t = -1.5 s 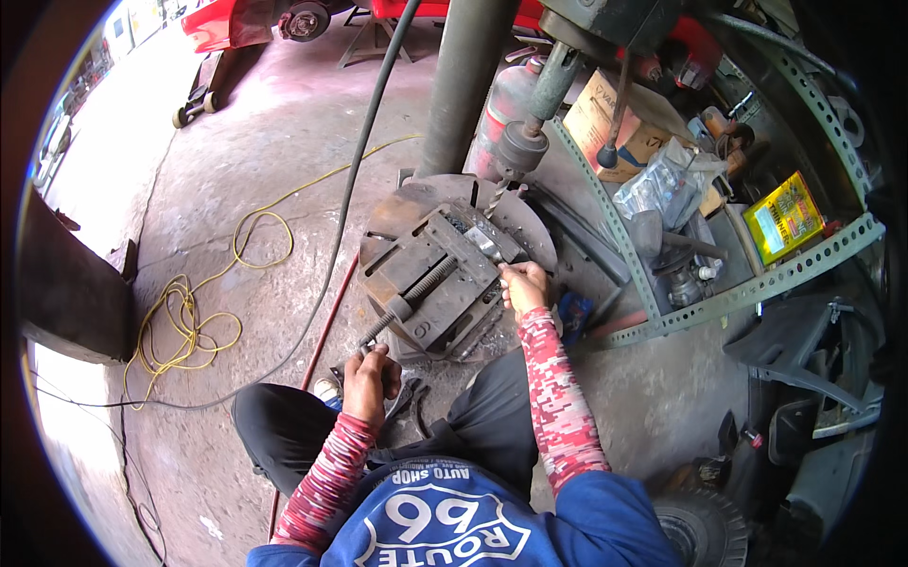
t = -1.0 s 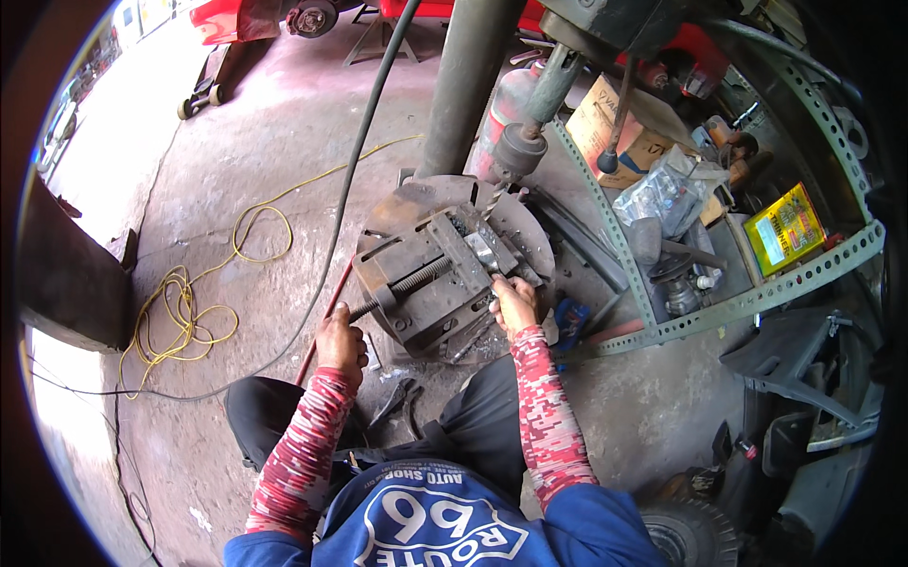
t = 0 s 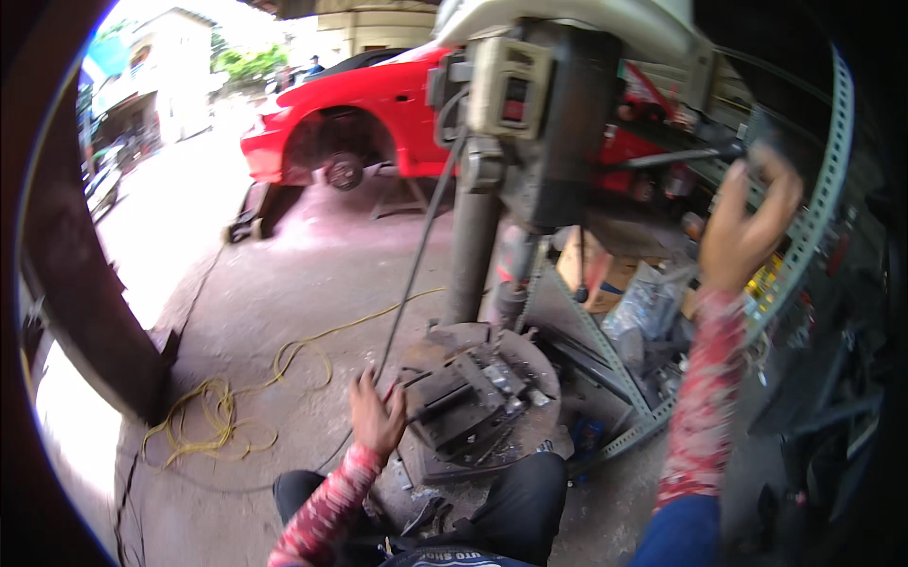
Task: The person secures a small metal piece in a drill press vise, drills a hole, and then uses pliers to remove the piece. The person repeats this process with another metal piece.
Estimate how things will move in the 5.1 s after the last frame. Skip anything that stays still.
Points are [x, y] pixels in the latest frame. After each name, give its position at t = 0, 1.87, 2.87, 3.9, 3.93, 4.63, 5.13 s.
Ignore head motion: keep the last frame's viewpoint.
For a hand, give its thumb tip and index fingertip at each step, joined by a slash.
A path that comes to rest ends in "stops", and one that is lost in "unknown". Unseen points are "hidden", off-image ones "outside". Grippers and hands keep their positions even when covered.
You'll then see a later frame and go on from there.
drill press feed handle with black knobs: [674, 157] [679, 154] [669, 203] [659, 227] [659, 228] [675, 232] [652, 225]
left hand: [403, 389]/[374, 367] [406, 391]/[396, 394] [415, 409]/[400, 414] [419, 420]/[406, 422] [419, 420]/[406, 422] [413, 425]/[401, 428] [421, 422]/[407, 427]
right hand: [739, 164]/[755, 148] [697, 157]/[644, 147] [682, 236]/[678, 241] [655, 260]/[653, 270] [655, 260]/[653, 269] [661, 255]/[658, 262] [652, 266]/[657, 270]

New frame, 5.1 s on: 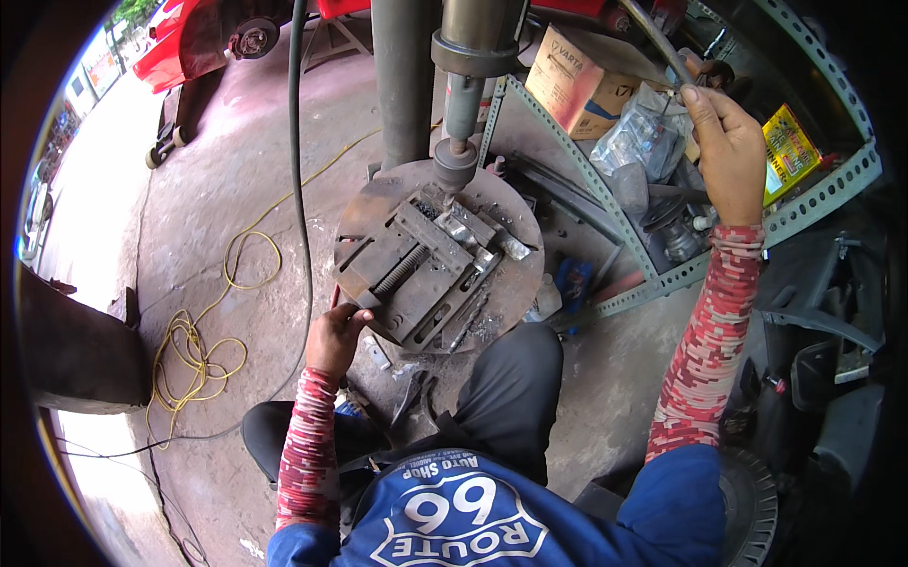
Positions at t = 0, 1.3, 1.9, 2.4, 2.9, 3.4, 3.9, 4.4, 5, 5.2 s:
drill press feed handle with black knobs: [658, 43] hidden hidden hidden [667, 79] [670, 62] [661, 59] [640, 40] stops
left hand: [371, 311]/[358, 316] [354, 305]/[340, 327] [352, 306]/[338, 326] [358, 306]/[342, 327] [366, 305]/[347, 329] [368, 304]/[349, 326] stops
right hand: [687, 89]/[687, 96] [689, 95]/[691, 116] [683, 98]/[683, 118] [688, 92]/[687, 102] [675, 99]/[679, 90] [670, 89]/[681, 83] [667, 92]/[677, 86] [664, 95]/[670, 93] stops

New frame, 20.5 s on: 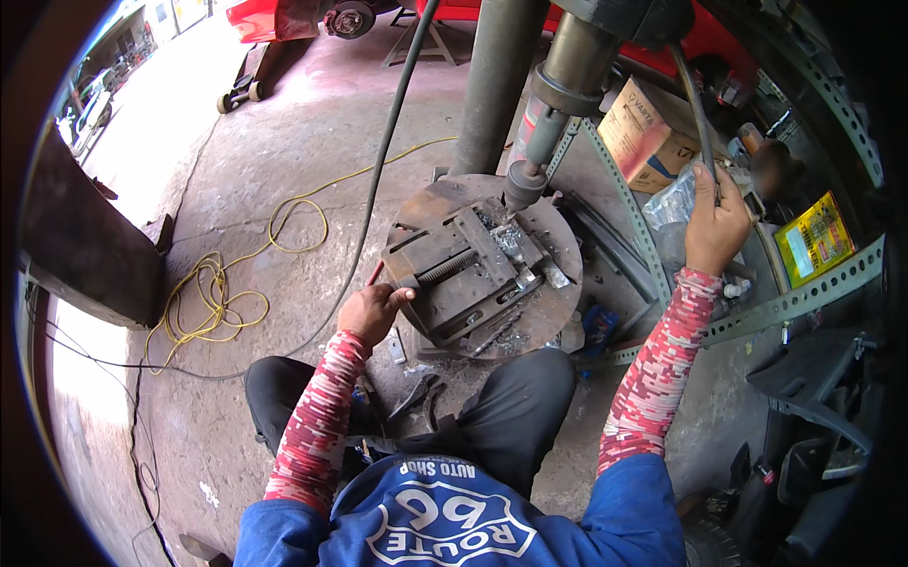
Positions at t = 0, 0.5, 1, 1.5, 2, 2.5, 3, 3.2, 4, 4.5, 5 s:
drill press feed handle with black knobs: [695, 106] [684, 106] [648, 95] [661, 110] [774, 36] [741, 38] [639, 114] stops
left hand: [413, 290]/[390, 305] [414, 290]/[391, 306] [415, 291]/[391, 307] [417, 290]/[394, 303] [390, 317]/[378, 306] [382, 322]/[368, 315] [372, 302]/[369, 303] [351, 287]/[349, 287] [277, 204]/[292, 222] [313, 255]/[342, 277] [333, 291]/[365, 294]
right hand: [699, 165]/[706, 163] [681, 161]/[686, 161] [624, 133]/[638, 132] [642, 172]/[654, 163] unknown

